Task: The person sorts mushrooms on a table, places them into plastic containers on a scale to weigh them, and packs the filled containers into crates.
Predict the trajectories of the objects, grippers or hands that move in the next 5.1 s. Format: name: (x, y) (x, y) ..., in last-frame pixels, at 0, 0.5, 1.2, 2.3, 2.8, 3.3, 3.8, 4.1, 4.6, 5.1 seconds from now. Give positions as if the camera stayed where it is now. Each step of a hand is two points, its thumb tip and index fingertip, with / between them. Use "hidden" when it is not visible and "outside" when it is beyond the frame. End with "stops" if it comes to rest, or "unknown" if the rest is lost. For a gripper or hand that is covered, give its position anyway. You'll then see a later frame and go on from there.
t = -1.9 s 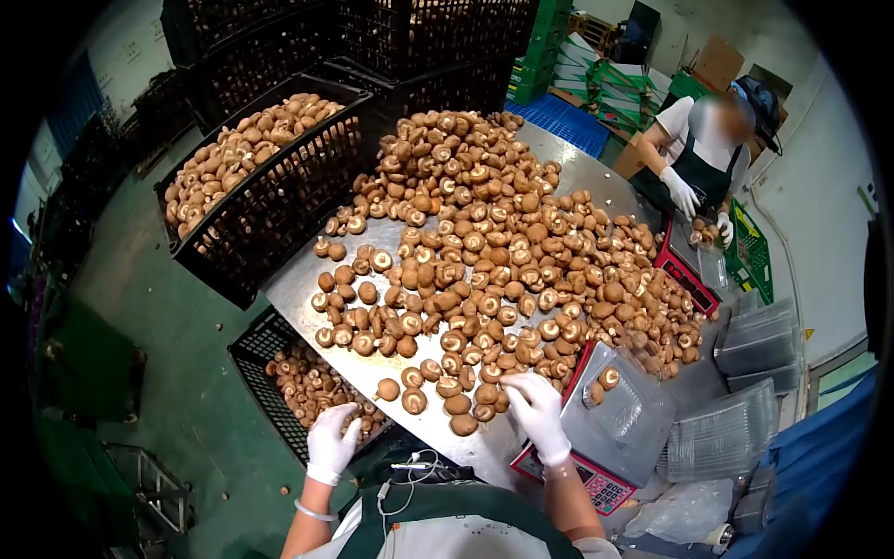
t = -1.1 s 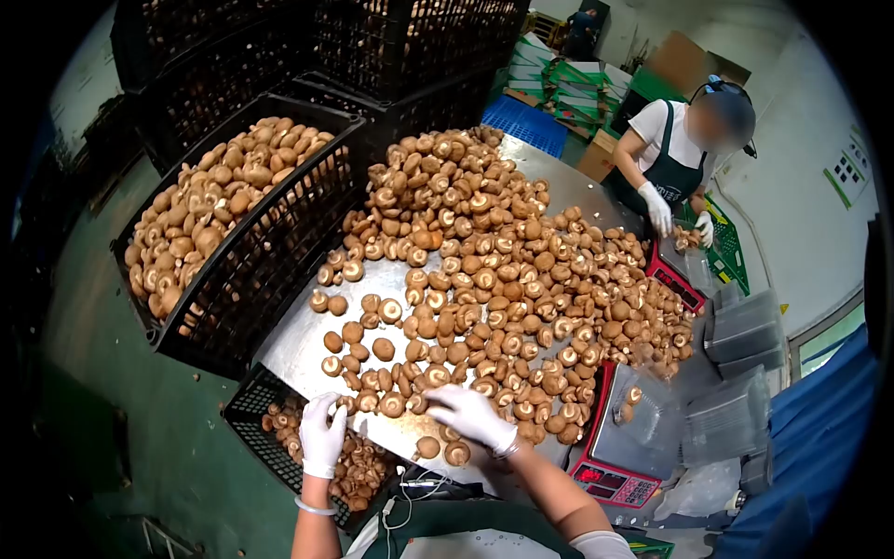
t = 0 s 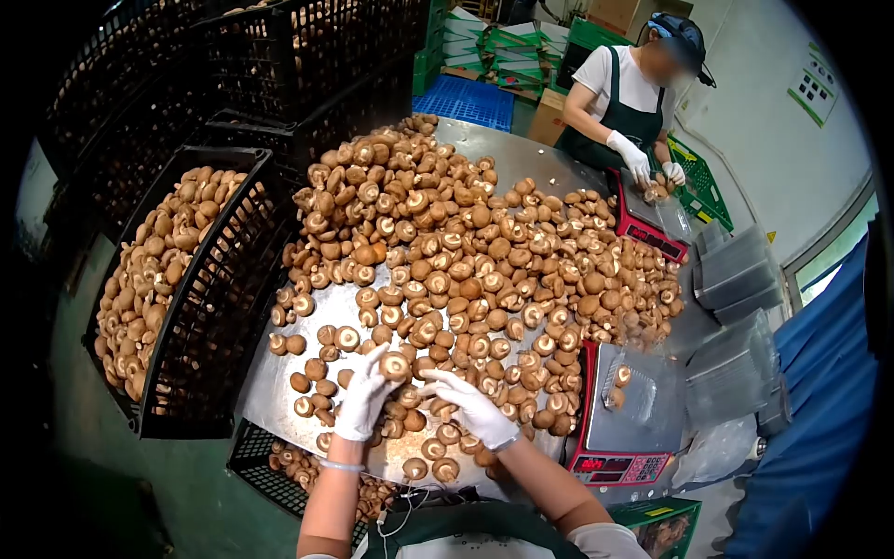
brown mushroom with pale underside: (394, 366) (626, 391) hidden hidden hidden hidden hidden hidden hidden hidden
round brown mushroom: hidden hidden (335, 422) (423, 447) (340, 457) (376, 459) (633, 387) hidden hidden hidden
handful of brown mushrooms: hidden hidden (435, 453) (483, 451) (404, 453) (414, 471) (638, 398) (643, 390) hidden hidden
pair of brown mushrooms: hidden hidden hidden hidden hidden hidden hidden hidden (434, 423) (341, 433)
left hand: (389, 370)/(386, 342) (353, 441)/(346, 421) (339, 434)/(322, 413) (419, 460)/(421, 436) (320, 460)/(338, 441) (384, 480)/(357, 441) (352, 457)/(337, 427) (360, 451)/(349, 429) (435, 424)/(437, 407) (328, 432)/(345, 422)
right hand: (442, 389)/(427, 376) (604, 395)/(626, 366) (443, 448)/(438, 438) (483, 471)/(483, 440) (409, 440)/(385, 426) (420, 439)/(384, 439) (613, 398)/(636, 370) (631, 397)/(651, 375) (460, 446)/(464, 420) (473, 421)/(461, 418)

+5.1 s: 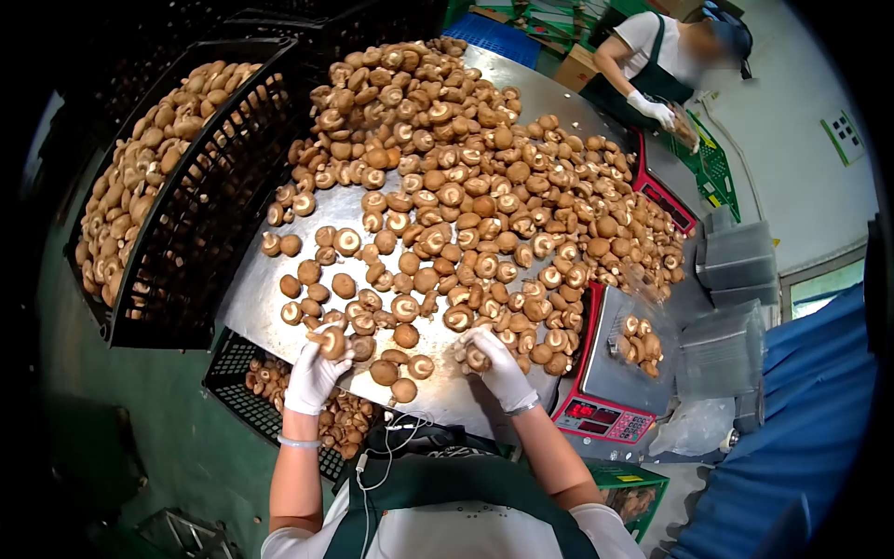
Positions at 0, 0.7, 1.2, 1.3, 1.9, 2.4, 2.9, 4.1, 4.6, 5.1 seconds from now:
pair of brown mushrooms: (331, 342) (360, 406) (277, 391) (269, 392) (295, 386) (331, 367) (434, 352) (314, 336) hidden hidden
small cluster of brown mushrooms: (400, 373) (400, 373) (390, 382) (359, 399) hidden hidden hidden hidden hidden hidden
left hand: (317, 339)/(336, 330) (354, 383)/(374, 368) (252, 379)/(274, 361) (244, 380)/(268, 363) (256, 374)/(290, 352) (305, 360)/(303, 338) (371, 295)/(369, 273) (286, 330)/(303, 321) (320, 351)/(306, 326) (422, 348)/(426, 318)
right hand: (476, 341)/(463, 336) (401, 369)/(400, 346) (403, 401)/(403, 359) (369, 410)/(364, 370) (374, 338)/(367, 328) (347, 341)/(324, 346) (450, 353)/(415, 341) (478, 310)/(491, 285) (432, 373)/(434, 333) (475, 316)/(480, 286)

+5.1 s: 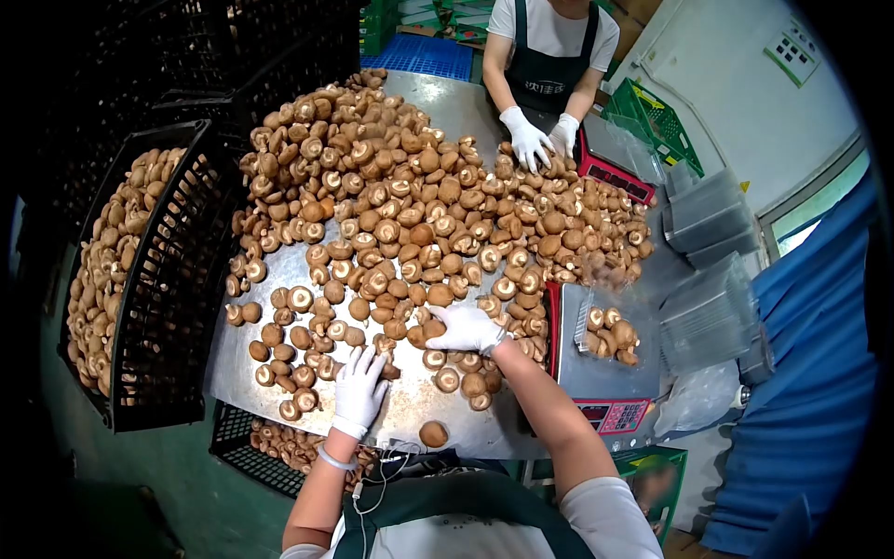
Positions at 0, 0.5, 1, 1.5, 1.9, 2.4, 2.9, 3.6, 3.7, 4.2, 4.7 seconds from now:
clear plastic clamshell container: (609, 334) (609, 334) (609, 334) (609, 334) (609, 334) (605, 341) (617, 393) (680, 495) (667, 519) (651, 516) hidden
large brown mushroom: (434, 330) (468, 366) (603, 341) (633, 341) (633, 341) (633, 341) hidden hidden hidden hidden hidden
brown mushroom: (388, 372) (400, 380) (505, 347) (619, 330) (619, 330) (619, 330) hidden hidden hidden hidden hidden
left hand: (386, 386)/(383, 358) (396, 386)/(386, 355) (505, 363)/(500, 330) (602, 338)/(606, 307) (586, 338)/(588, 311) (579, 355)/(571, 346) (593, 363)/(605, 356) (654, 442)/(657, 434) (654, 439)/(652, 434) (633, 423)/(631, 419) (553, 439)/(553, 429)
right hand: (429, 346)/(431, 314) (460, 338)/(441, 333) (593, 348)/(594, 329) (679, 333)/(676, 314) (662, 303)/(660, 292) (641, 363)/(637, 366) (649, 405)/(657, 383) (693, 507)/(692, 498) (680, 523)/(673, 514) (657, 504)/(659, 503) (747, 342)/(749, 336)

